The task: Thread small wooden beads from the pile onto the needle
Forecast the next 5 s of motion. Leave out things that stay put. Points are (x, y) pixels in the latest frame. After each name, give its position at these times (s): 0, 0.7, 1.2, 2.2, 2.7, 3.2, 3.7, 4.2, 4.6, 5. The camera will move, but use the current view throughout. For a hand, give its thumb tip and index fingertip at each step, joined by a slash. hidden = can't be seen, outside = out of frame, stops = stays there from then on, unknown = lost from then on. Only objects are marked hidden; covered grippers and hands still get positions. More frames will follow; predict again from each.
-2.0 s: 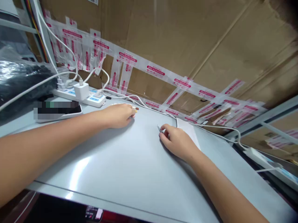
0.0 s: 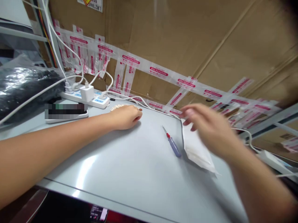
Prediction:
small screwdriver with blue and red handle: (172, 142) (166, 130) (172, 136) (169, 130) (176, 129) (173, 132) (171, 135) (166, 131) (163, 132) (163, 132)
left hand: (137, 120)/(137, 122) (138, 123)/(139, 126) (143, 125)/(145, 127) (146, 126)/(149, 127) (153, 129)/(154, 128) (152, 130)/(153, 129) (152, 130)/(153, 128) (152, 123)/(154, 120) stops
right hand: (189, 113)/(182, 113) (166, 130)/(165, 134) (170, 131)/(171, 138) (166, 130)/(168, 141) (171, 125)/(173, 139) unknown

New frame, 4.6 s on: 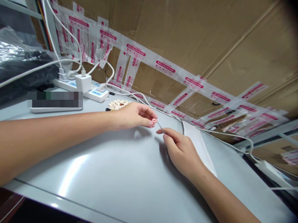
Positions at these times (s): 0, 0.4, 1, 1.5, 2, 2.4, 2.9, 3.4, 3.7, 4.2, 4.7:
small screwdriver with blue and red handle: (165, 134) (165, 134) (165, 134) (170, 136) (171, 136) (172, 136) (173, 136) (174, 137) (176, 135) (175, 134) (167, 137)
small pink button bead: (155, 121) (154, 120) (154, 122) (160, 131) (159, 130) hidden hidden hidden (160, 133) (158, 129) (156, 123)
left hand: (155, 126)/(157, 121) (154, 125)/(157, 121) (155, 127)/(157, 123) (160, 132)/(165, 134) (157, 132)/(163, 134) (156, 132)/(167, 137) (151, 134)/(154, 136) (149, 135)/(151, 139) (158, 138)/(160, 138) (158, 130)/(161, 131) (157, 124)/(157, 125)
right hand: (165, 136)/(156, 136) (164, 136)/(155, 135) (162, 134)/(156, 138) (160, 129)/(159, 139) (159, 129)/(161, 137) (158, 130)/(163, 138) (158, 131)/(161, 138) (157, 132)/(161, 138) (159, 132)/(162, 137) (167, 126)/(164, 139) (161, 132)/(160, 147)

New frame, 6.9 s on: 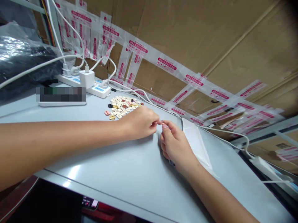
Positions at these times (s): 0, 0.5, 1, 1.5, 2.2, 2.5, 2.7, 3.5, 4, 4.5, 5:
small screwdriver with blue and red handle: (166, 140) (167, 140) (167, 143) (165, 143) (171, 134) hidden hidden hidden hidden hidden hidden
left hand: (154, 124)/(156, 128) (153, 123)/(152, 124) (158, 125)/(155, 128) (149, 119)/(146, 121) (150, 125)/(147, 127) (154, 128)/(149, 130) (157, 128)/(152, 129) (150, 126)/(148, 128) (153, 128)/(153, 129) (153, 129)/(150, 130) (143, 132)/(143, 133)
right hand: (161, 124)/(157, 125) (160, 124)/(155, 123) (158, 125)/(152, 125) (159, 128)/(153, 122) (174, 134)/(171, 134) (159, 128)/(155, 121) (159, 127)/(157, 124) (162, 132)/(156, 129) stops

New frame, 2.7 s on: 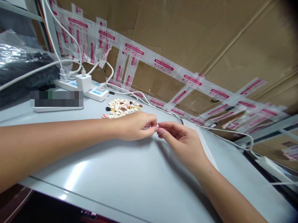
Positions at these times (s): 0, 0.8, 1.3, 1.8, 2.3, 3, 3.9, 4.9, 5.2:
left hand: (156, 130)/(151, 132) (149, 129)/(147, 131) (152, 131)/(152, 131) (152, 131)/(150, 133) (142, 135)/(142, 136) (159, 124)/(153, 129) (158, 123)/(154, 125) (157, 131)/(154, 132) (157, 131)/(154, 133)
right hand: (157, 129)/(156, 127) (162, 134)/(156, 132) (164, 133)/(159, 130) (163, 133)/(158, 130) (162, 134)/(157, 132) (155, 132)/(154, 133) (160, 127)/(162, 124) (159, 129)/(160, 129) (158, 128)/(159, 129)

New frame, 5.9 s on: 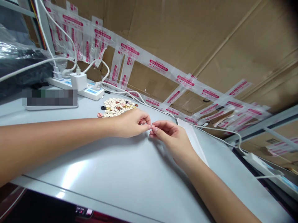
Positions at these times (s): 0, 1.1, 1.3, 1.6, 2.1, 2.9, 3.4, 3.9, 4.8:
thin metal needle: (151, 124) hidden hidden hidden hidden (141, 122) (142, 116) (141, 112) hidden
left hand: (149, 128)/(148, 130) (156, 129)/(150, 130) (154, 129)/(149, 129) (153, 130)/(149, 130) (153, 131)/(150, 130) (143, 124)/(150, 124) (148, 124)/(149, 122) (150, 122)/(147, 120) (150, 122)/(151, 123)

